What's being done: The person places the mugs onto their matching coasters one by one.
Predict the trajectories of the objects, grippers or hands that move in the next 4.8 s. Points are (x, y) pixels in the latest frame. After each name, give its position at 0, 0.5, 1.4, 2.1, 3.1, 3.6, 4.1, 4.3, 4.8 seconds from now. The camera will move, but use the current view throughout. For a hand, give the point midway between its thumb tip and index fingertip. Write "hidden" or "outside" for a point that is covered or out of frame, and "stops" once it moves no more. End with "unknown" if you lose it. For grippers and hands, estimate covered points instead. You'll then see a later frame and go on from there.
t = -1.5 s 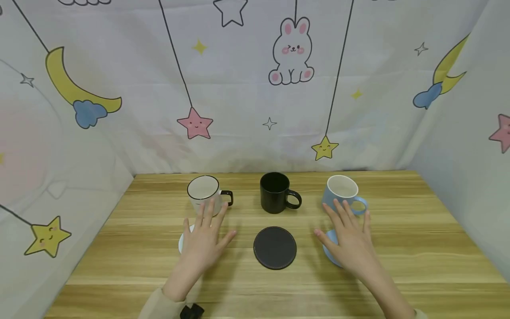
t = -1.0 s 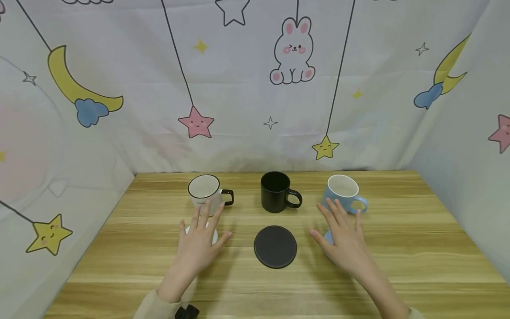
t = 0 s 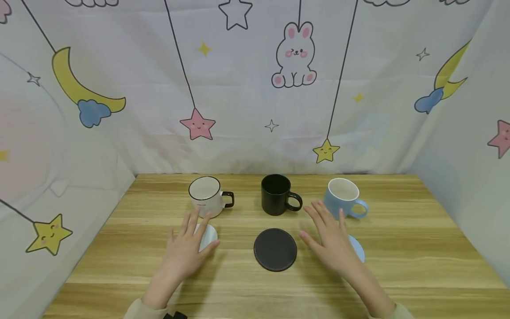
left hand: (211, 224) (206, 227) (197, 232) (194, 235) (193, 241) (192, 241) unknown
right hand: (297, 218) (292, 216) (277, 206) (264, 204) (245, 199) (235, 198) (227, 197) (225, 195) (222, 192)

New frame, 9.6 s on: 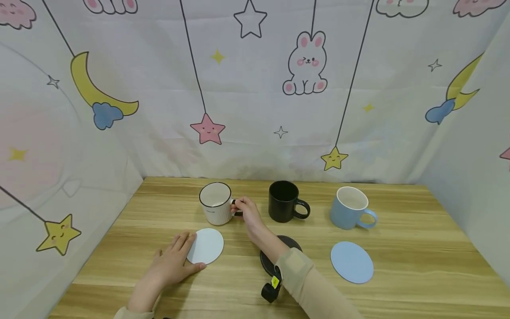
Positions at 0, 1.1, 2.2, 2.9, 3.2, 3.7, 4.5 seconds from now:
white mug with black rim and handle: (216, 203) (214, 205) (206, 215) (201, 225) (200, 228) (202, 231) (200, 234)
right hand: (230, 201) (231, 203) (226, 213) (222, 221) (221, 224) (222, 227) (220, 228)

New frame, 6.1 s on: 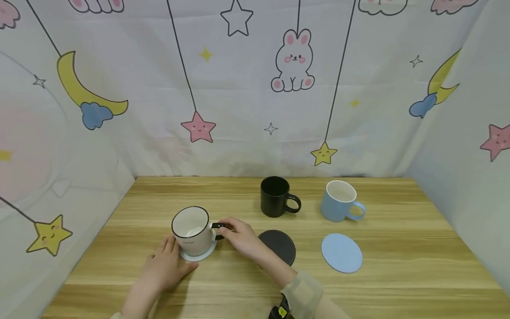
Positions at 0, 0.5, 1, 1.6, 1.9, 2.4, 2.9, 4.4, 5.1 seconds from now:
left hand: (185, 248) (186, 257) (194, 257) (213, 257) (222, 251) (229, 244) (238, 244) (258, 243) (258, 246)
right hand: (215, 224) (223, 218) (234, 216) (247, 211) (254, 209) (262, 205) (273, 199) (291, 195) (287, 195)

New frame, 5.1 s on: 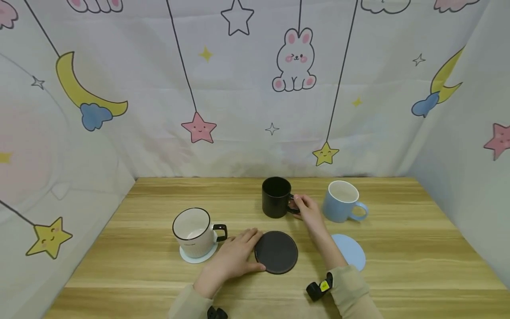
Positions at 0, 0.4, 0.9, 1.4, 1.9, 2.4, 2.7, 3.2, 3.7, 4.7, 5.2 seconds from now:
black mug: (277, 197) (276, 197) (276, 197) (275, 198) (275, 199) (277, 199) (278, 200) (279, 203) (280, 206) (278, 213) (280, 218)
right hand: (288, 196) (288, 197) (287, 197) (289, 199) (289, 199) (291, 200) (293, 201) (295, 203) (297, 206) (298, 211) (302, 215)

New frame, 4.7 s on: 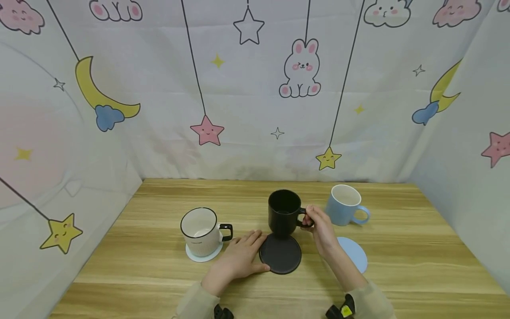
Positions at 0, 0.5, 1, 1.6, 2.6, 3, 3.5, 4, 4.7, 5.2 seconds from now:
black mug: (284, 213) (286, 218) (287, 223) (287, 228) (285, 233) stops
right hand: (302, 212) (306, 216) (309, 220) (307, 224) (305, 229) (304, 230) (304, 231) (301, 231) (302, 228) (310, 222)

